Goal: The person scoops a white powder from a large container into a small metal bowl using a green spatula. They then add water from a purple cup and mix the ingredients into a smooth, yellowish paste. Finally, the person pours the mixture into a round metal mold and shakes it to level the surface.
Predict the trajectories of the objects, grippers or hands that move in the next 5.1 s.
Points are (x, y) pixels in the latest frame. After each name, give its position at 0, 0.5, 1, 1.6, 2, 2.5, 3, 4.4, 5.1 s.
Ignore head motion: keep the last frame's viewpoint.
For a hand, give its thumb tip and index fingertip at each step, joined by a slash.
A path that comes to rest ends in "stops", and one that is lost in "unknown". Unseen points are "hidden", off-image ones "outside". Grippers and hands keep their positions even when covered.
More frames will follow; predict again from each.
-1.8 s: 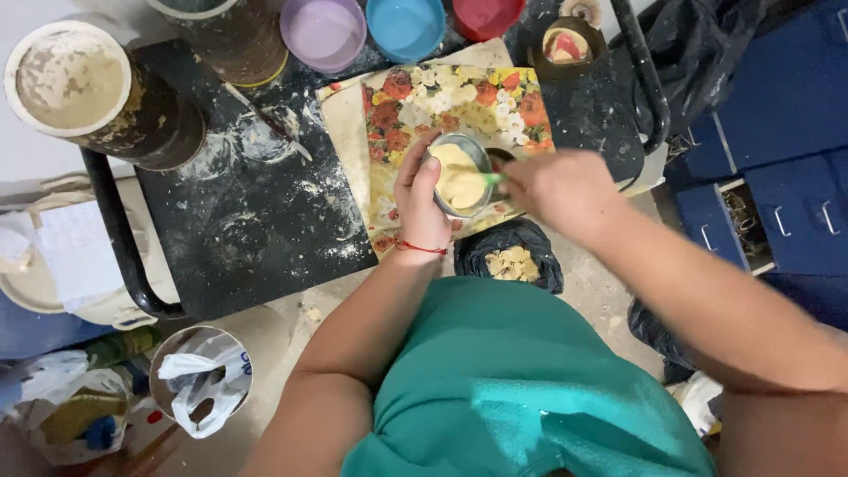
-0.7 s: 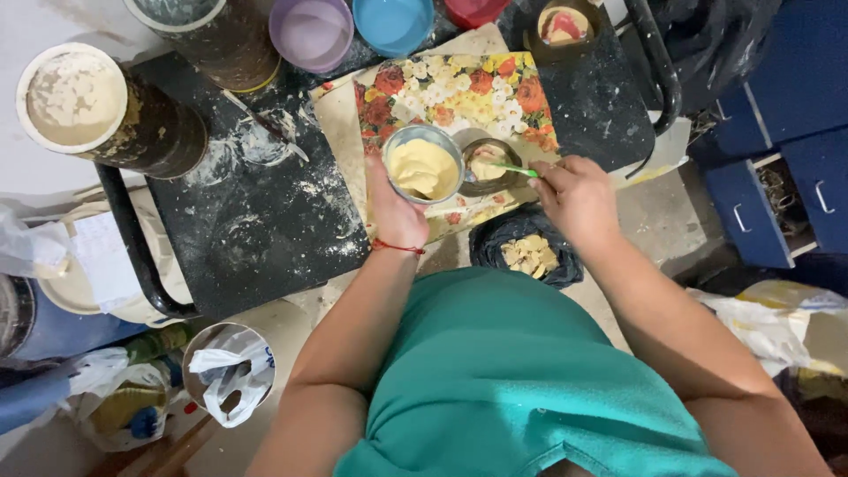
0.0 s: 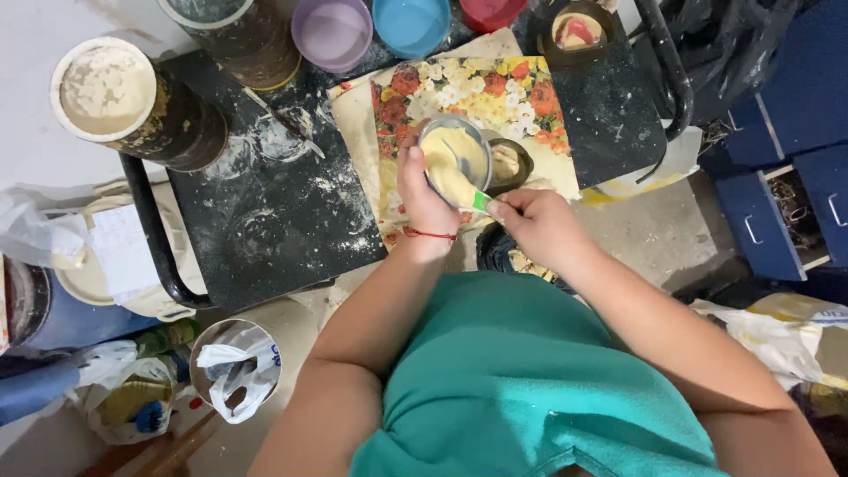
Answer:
small metal bowl: (452, 156) (439, 157) (450, 161) (455, 166) (467, 155) (434, 153) (478, 165) (428, 154) (451, 157)
green spatula: (480, 201) (549, 149) (543, 166) (488, 195) (500, 188) (523, 168) (501, 179) (525, 171) (552, 156)
left hand: (414, 145)/(425, 124) (392, 146)/(418, 135) (407, 147)/(429, 137) (431, 149)/(433, 129) (412, 138)/(448, 118) (380, 142)/(411, 124) (451, 142)/(464, 126) (376, 148)/(395, 124) (412, 142)/(426, 127)
right hand: (497, 208)/(496, 212) (554, 155)/(559, 150) (548, 175)/(547, 163) (506, 205)/(498, 203) (517, 202)/(505, 203) (540, 180)/(538, 169) (517, 188)/(509, 177) (542, 178)/(532, 172) (576, 175)/(569, 157)

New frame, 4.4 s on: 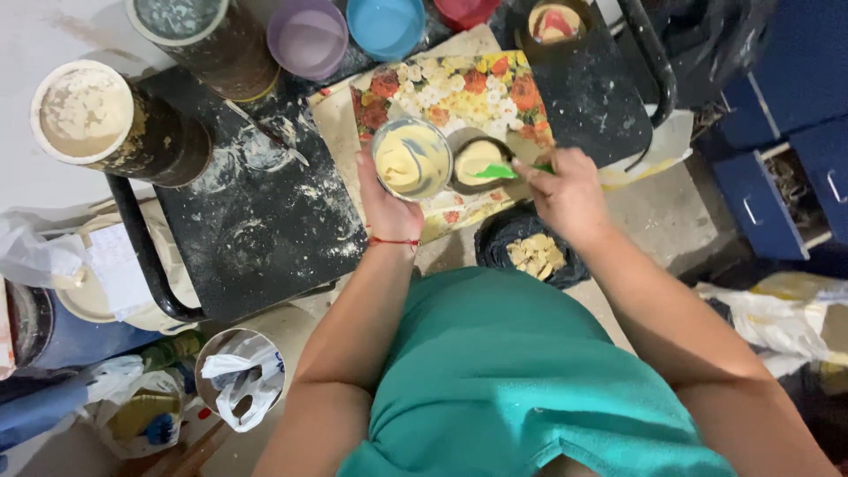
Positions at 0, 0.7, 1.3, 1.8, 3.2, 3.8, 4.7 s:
small metal bowl: (411, 159) (435, 161) (451, 168) (405, 163) (368, 219) (296, 207) (294, 205)
green spatula: (510, 170) (534, 154) (474, 211) (518, 174) (437, 206) (322, 167) (292, 202)
left hand: (358, 156)/(377, 131) (393, 148)/(407, 132) (414, 163)/(431, 136) (351, 166)/(373, 137) (331, 202)/(340, 185) (294, 230)/(281, 218) (453, 175)/(443, 172)
right hand: (528, 176)/(517, 170) (558, 172)/(550, 154) (486, 221)/(483, 215) (533, 184)/(529, 170) (458, 204)/(454, 212) (334, 178)/(333, 180) (513, 159)/(513, 153)

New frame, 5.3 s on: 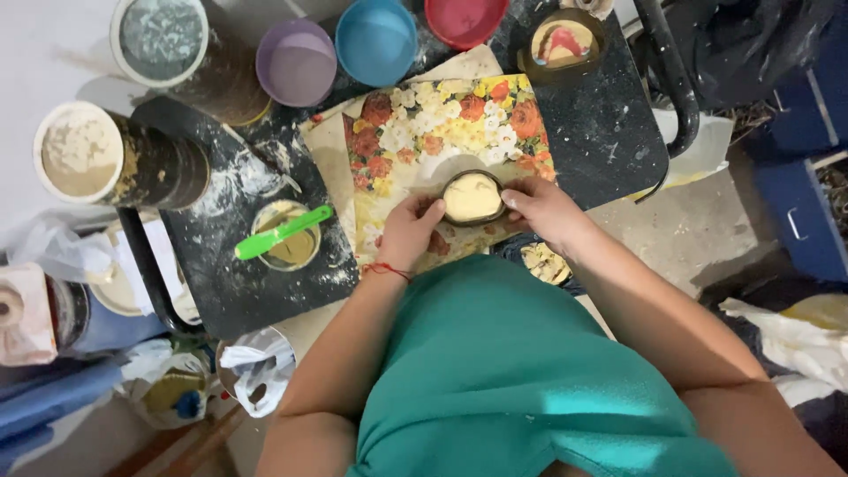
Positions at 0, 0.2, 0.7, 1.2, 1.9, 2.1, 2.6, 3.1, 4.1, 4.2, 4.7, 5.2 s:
left hand: (444, 201)/(442, 204) (440, 192)/(434, 192) (455, 199)/(447, 198) (453, 204)/(443, 198) (451, 208)/(440, 198) (442, 208)/(433, 199) (443, 204)/(434, 194) (442, 205)/(437, 198) (450, 208)/(439, 200) (458, 214)/(444, 202) (456, 213)/(445, 205) (445, 213)/(439, 203)

